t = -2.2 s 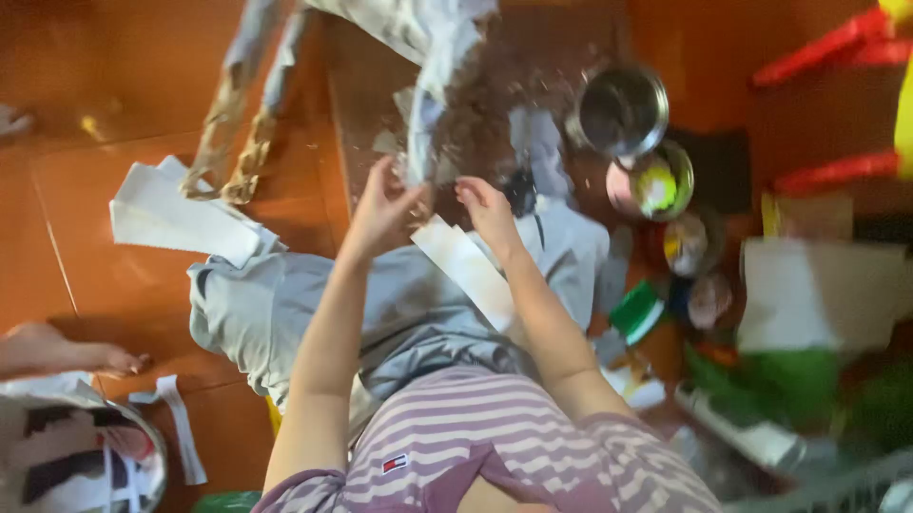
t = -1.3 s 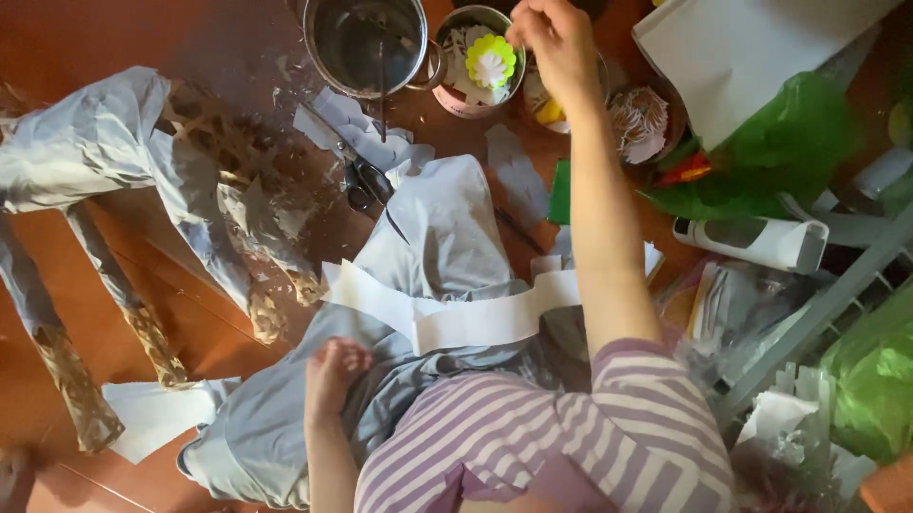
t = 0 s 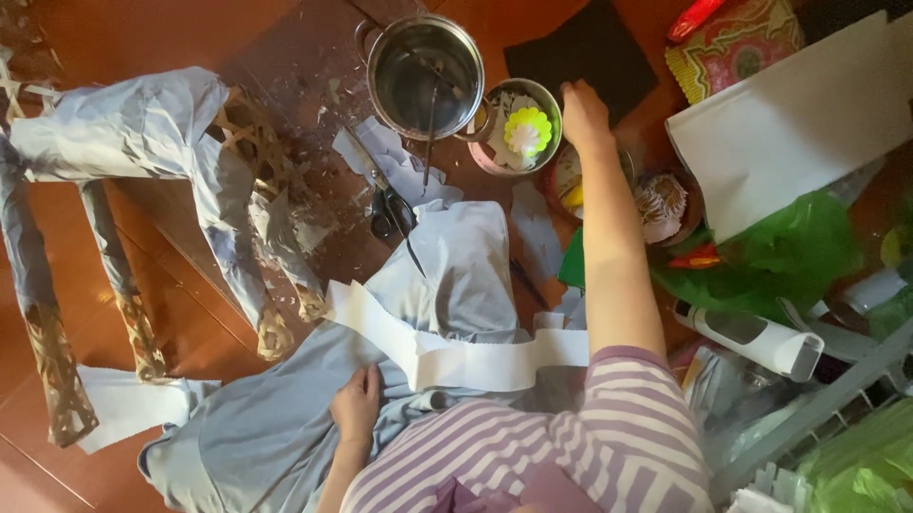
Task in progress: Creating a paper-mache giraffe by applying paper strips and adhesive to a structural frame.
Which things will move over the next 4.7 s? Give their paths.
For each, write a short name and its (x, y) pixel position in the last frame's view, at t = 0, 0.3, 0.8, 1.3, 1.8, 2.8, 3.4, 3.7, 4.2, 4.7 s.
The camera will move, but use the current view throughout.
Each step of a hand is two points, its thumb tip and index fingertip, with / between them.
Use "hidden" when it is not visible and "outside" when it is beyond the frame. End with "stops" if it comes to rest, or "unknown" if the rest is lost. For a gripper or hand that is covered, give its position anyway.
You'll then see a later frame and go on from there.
black paper sheet: (582, 60) (588, 61) (584, 55) (586, 64) (605, 120) (427, 301) (444, 303) (423, 247) (416, 270) (390, 262)
left hand: (375, 366)/(372, 379) (378, 364)/(373, 380) (378, 365)/(374, 379) (376, 365)/(373, 378) (373, 355)/(376, 364) (388, 318)/(387, 294) (387, 317)/(388, 294) (440, 365)/(369, 302) (427, 326)/(390, 282) (346, 319)/(365, 303)
right hand: (568, 98)/(564, 91) (571, 96)/(568, 93) (566, 91)/(580, 92) (618, 64)/(618, 70) (600, 137)/(604, 123) (444, 303)/(457, 261) (464, 268)/(467, 262) (449, 264)/(455, 262) (414, 310)/(412, 301) (493, 235)/(491, 230)

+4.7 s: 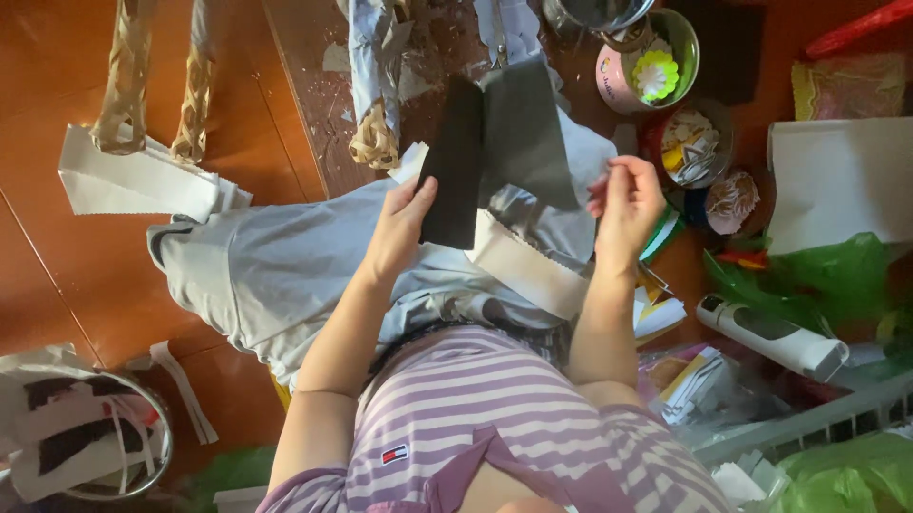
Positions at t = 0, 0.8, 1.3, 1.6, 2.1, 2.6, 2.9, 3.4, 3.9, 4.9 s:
black paper sheet: (492, 150) (504, 188) (505, 199) (499, 198) (455, 214) (479, 167) (470, 160) (465, 163) (478, 168) (463, 223)
left hand: (434, 182)/(452, 177) (440, 184)/(444, 196) (443, 191)/(436, 210) (448, 210)/(454, 197) (452, 197)/(455, 190) (472, 219)/(464, 210) (460, 213)/(454, 206) (465, 203)/(459, 198) (443, 195)/(427, 146) (438, 187)/(449, 171)
right hand: (610, 167)/(605, 164) (576, 162)/(583, 155) (575, 158)/(585, 152) (561, 178)/(574, 171) (473, 288)/(461, 278) (478, 212)/(489, 176) (490, 195)/(482, 194) (483, 194)/(482, 185) (497, 209)/(493, 193) (496, 194)/(487, 200)

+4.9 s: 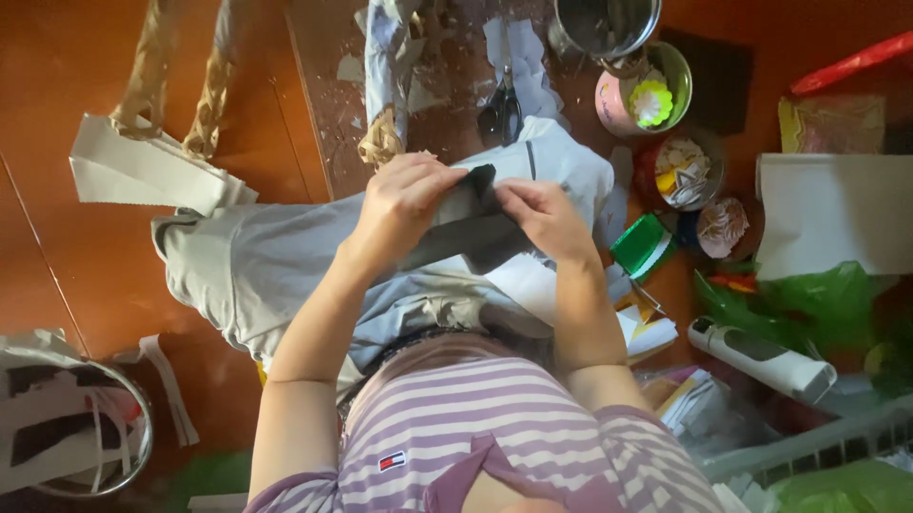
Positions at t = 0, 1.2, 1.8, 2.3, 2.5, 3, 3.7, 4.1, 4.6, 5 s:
black paper sheet: (468, 225) (487, 131) (490, 131) (510, 117) (501, 117) (497, 118) (481, 120) (494, 128) (500, 156) (487, 205)
left hand: (445, 189)/(458, 173) (443, 216)/(462, 201) (439, 213)/(459, 198) (446, 203)/(449, 193) (512, 220)/(502, 195) (497, 194)/(491, 196) (482, 187)/(475, 187) (487, 193)/(465, 160) (478, 191)/(476, 166) (474, 189)/(470, 181)
right hand: (501, 199)/(491, 205) (555, 134)/(552, 165) (556, 138)/(552, 164) (559, 144)/(555, 148) (545, 157)/(542, 170) (518, 166)/(526, 154) (502, 191)/(508, 179) (508, 185)/(511, 178) (500, 185)/(501, 179) (491, 197)/(498, 156)

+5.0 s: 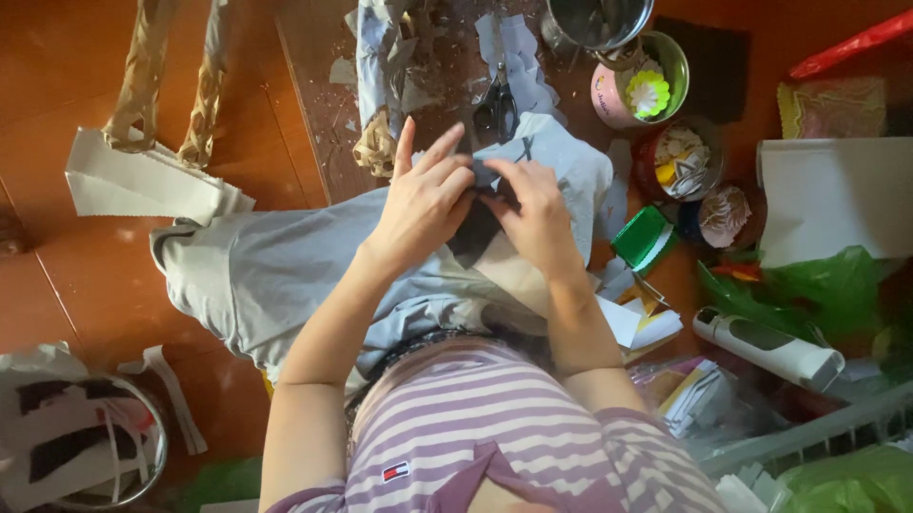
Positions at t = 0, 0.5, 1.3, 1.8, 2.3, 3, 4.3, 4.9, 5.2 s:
black paper sheet: (482, 207) (481, 216) (489, 225) (489, 220) (494, 191) (494, 167) (495, 178) (495, 167) (491, 156)
left hand: (468, 190)/(465, 183) (467, 199)/(464, 190) (471, 201)/(458, 194) (471, 202)/(461, 193) (462, 182)/(454, 174) (445, 192)/(434, 155) (448, 168)/(446, 156) (455, 174)/(453, 150) (446, 171)/(445, 169)
right hand: (486, 198)/(491, 157) (500, 197)/(494, 185) (495, 195)/(497, 169) (500, 196)/(505, 175) (515, 184)/(522, 147) (535, 168)/(548, 157) (509, 176)/(511, 171) (523, 162)/(531, 157) (575, 155)/(544, 144)

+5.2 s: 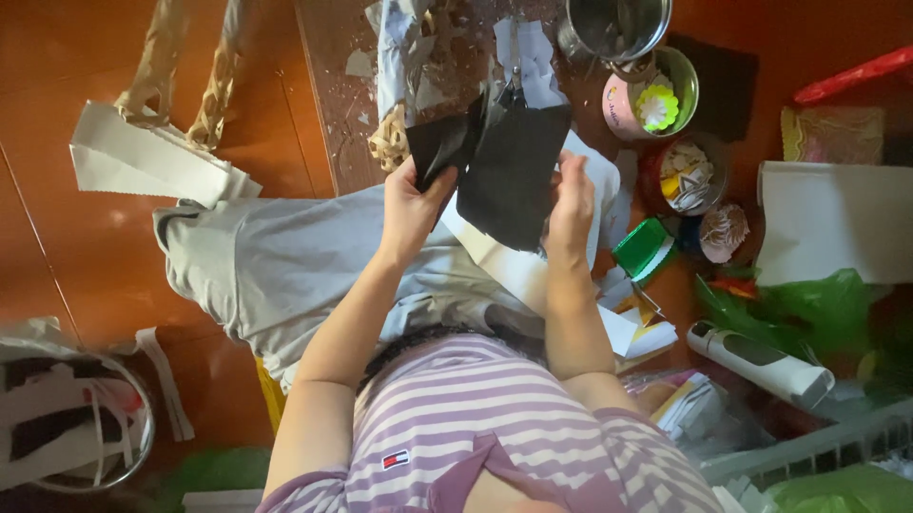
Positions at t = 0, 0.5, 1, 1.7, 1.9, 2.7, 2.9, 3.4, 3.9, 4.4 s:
black paper sheet: (499, 160) (482, 166) (482, 183) (487, 205) (487, 208) (487, 189) (477, 201) (476, 216) (468, 188) (431, 195)
left hand: (454, 173)/(453, 171) (452, 179)/(454, 170) (460, 189)/(461, 180) (477, 215)/(475, 214) (480, 222)/(484, 214) (451, 190)/(453, 175) (453, 192)/(453, 174) (472, 206)/(452, 150) (468, 204)/(455, 148) (435, 205)/(419, 162)
right hand: (582, 163)/(551, 151) (522, 180)/(498, 151) (508, 194)/(506, 141) (501, 193)/(504, 173) (498, 197)/(500, 174) (537, 183)/(545, 175) (498, 207)/(521, 166) (515, 195)/(512, 181) (484, 207)/(491, 180) (591, 169)/(615, 159)

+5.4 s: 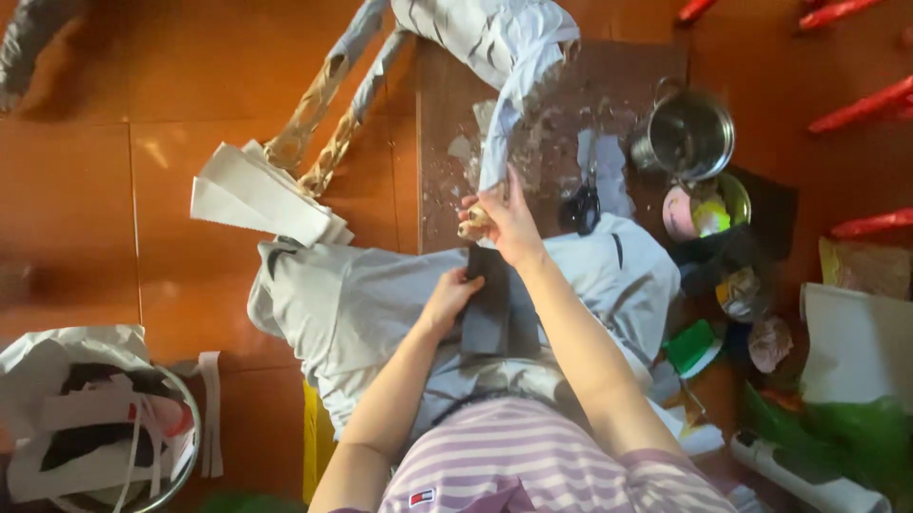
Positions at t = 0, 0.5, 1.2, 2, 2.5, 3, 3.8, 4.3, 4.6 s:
paper-covered bamboo animal frame: (485, 40) (420, 59) (470, 146) stops
black paper sheet: (486, 299) (491, 309) (488, 255) (504, 243) (495, 248) (474, 241) (422, 208) (437, 216) (444, 224)
left hand: (484, 278)/(491, 272) (490, 283)/(495, 275) (456, 251)/(489, 254) (455, 239)/(474, 231) (462, 234)/(496, 236) (439, 237)/(431, 220) (407, 232)/(442, 253) (452, 229)/(442, 217) (445, 218)/(443, 211)
right hand: (484, 193)/(497, 162) (484, 203)/(478, 171) (492, 252)/(500, 226) (526, 232)/(511, 213) (512, 234)/(496, 216) (509, 243)/(516, 199) (473, 235)/(474, 217) (464, 205)/(477, 199) (462, 206)/(468, 195)

